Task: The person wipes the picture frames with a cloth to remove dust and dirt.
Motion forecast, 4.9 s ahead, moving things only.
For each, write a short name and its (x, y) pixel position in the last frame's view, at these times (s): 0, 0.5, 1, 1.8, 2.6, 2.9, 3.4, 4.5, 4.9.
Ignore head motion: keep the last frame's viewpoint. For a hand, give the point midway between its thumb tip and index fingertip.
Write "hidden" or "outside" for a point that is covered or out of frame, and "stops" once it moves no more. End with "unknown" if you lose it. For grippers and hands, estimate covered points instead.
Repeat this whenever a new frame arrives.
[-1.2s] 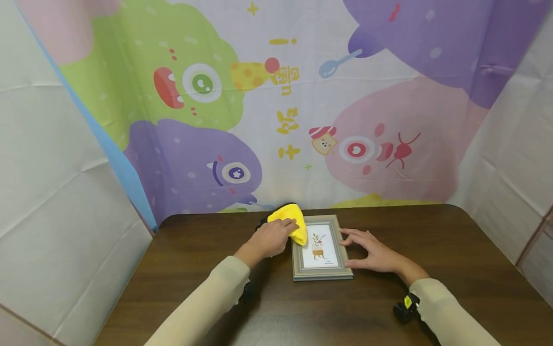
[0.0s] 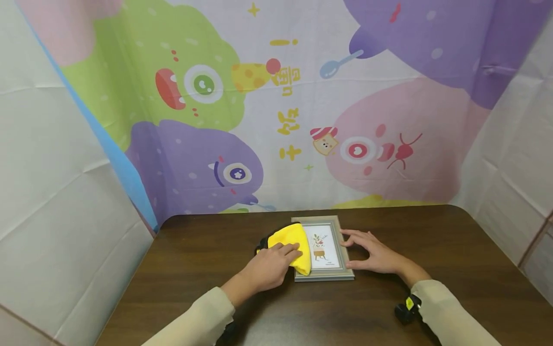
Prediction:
yellow cloth with black trim: (291, 246) (291, 257) (291, 256) (291, 233) (289, 223) (287, 220) (276, 220) (272, 222) (272, 223)
left hand: (292, 254) (292, 265) (292, 263) (292, 240) (289, 226) (281, 220) (271, 220) (281, 229) (281, 230)

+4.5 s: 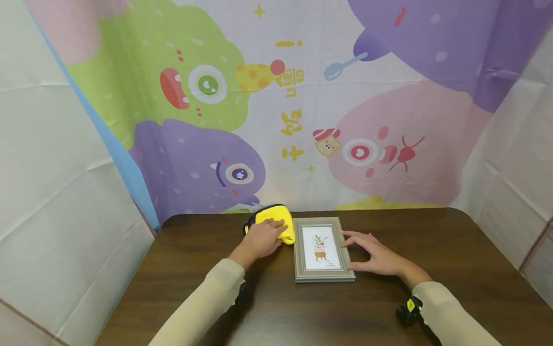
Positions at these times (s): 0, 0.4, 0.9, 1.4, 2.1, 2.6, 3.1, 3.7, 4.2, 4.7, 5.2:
yellow cloth with black trim: (273, 223) (273, 223) (273, 228) (273, 237) (274, 252) (273, 261) (273, 260) (274, 251) (273, 238) (274, 228) (273, 224)
left hand: (282, 230) (282, 231) (282, 235) (282, 245) (281, 262) (281, 272) (281, 269) (281, 259) (281, 246) (281, 235) (281, 232)

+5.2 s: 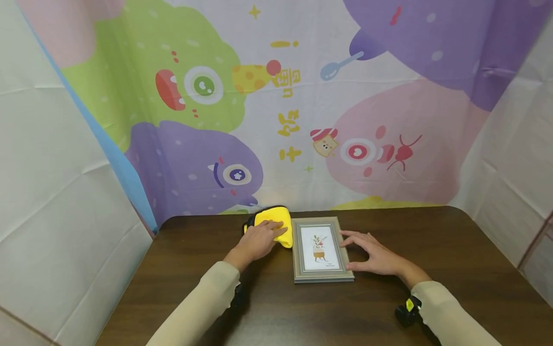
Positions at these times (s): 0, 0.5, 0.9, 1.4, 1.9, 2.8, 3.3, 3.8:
yellow cloth with black trim: (271, 225) (272, 229) (272, 237) (272, 251) (271, 258) (272, 240) (273, 228) (278, 226)
left hand: (280, 232) (279, 237) (280, 245) (280, 259) (280, 266) (281, 244) (280, 232) (277, 225)

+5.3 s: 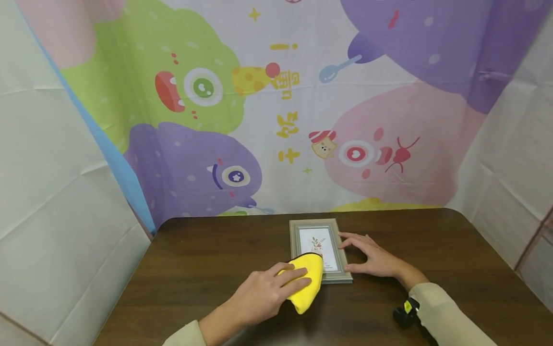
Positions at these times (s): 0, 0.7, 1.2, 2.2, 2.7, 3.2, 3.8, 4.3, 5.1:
yellow cloth with black trim: (303, 280) (323, 317) (323, 320) (323, 320) (318, 321) stops
left hand: (294, 279) (323, 332) (325, 343) (319, 339) (302, 300) (280, 262) (276, 246) (287, 244) (292, 248)
right hand: (335, 254) (335, 254) (335, 254) (335, 249) (339, 247) (338, 252) (335, 262) (327, 281) (313, 326)

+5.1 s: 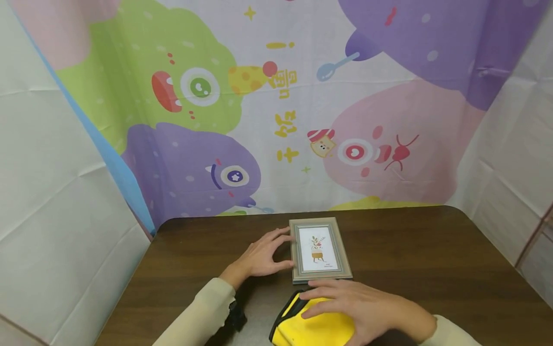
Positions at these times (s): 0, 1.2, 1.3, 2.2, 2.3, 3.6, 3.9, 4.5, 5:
yellow cloth with black trim: (317, 321) (310, 323) (310, 323) (310, 322) (310, 322) (325, 313) (337, 295) (347, 262) (351, 243)
right hand: (312, 326) (305, 337) (305, 337) (306, 336) (306, 335) (329, 305) (336, 289) (344, 260) (351, 243)

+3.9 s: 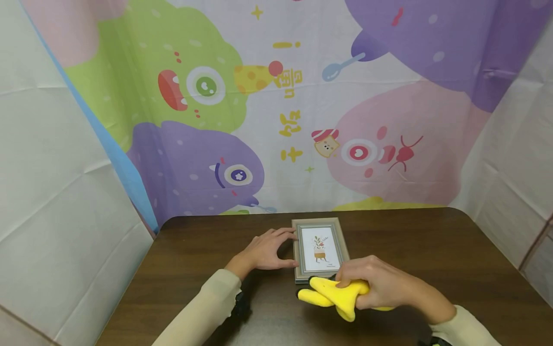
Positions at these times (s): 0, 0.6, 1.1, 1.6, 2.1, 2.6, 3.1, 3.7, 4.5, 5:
yellow cloth with black trim: (340, 295) (350, 262) (355, 243) (346, 260) (345, 268) (344, 268) (342, 260) (337, 242) (334, 236) (337, 243)
right hand: (339, 289) (348, 260) (354, 243) (348, 257) (342, 269) (341, 269) (339, 261) (332, 239) (330, 233) (332, 241)

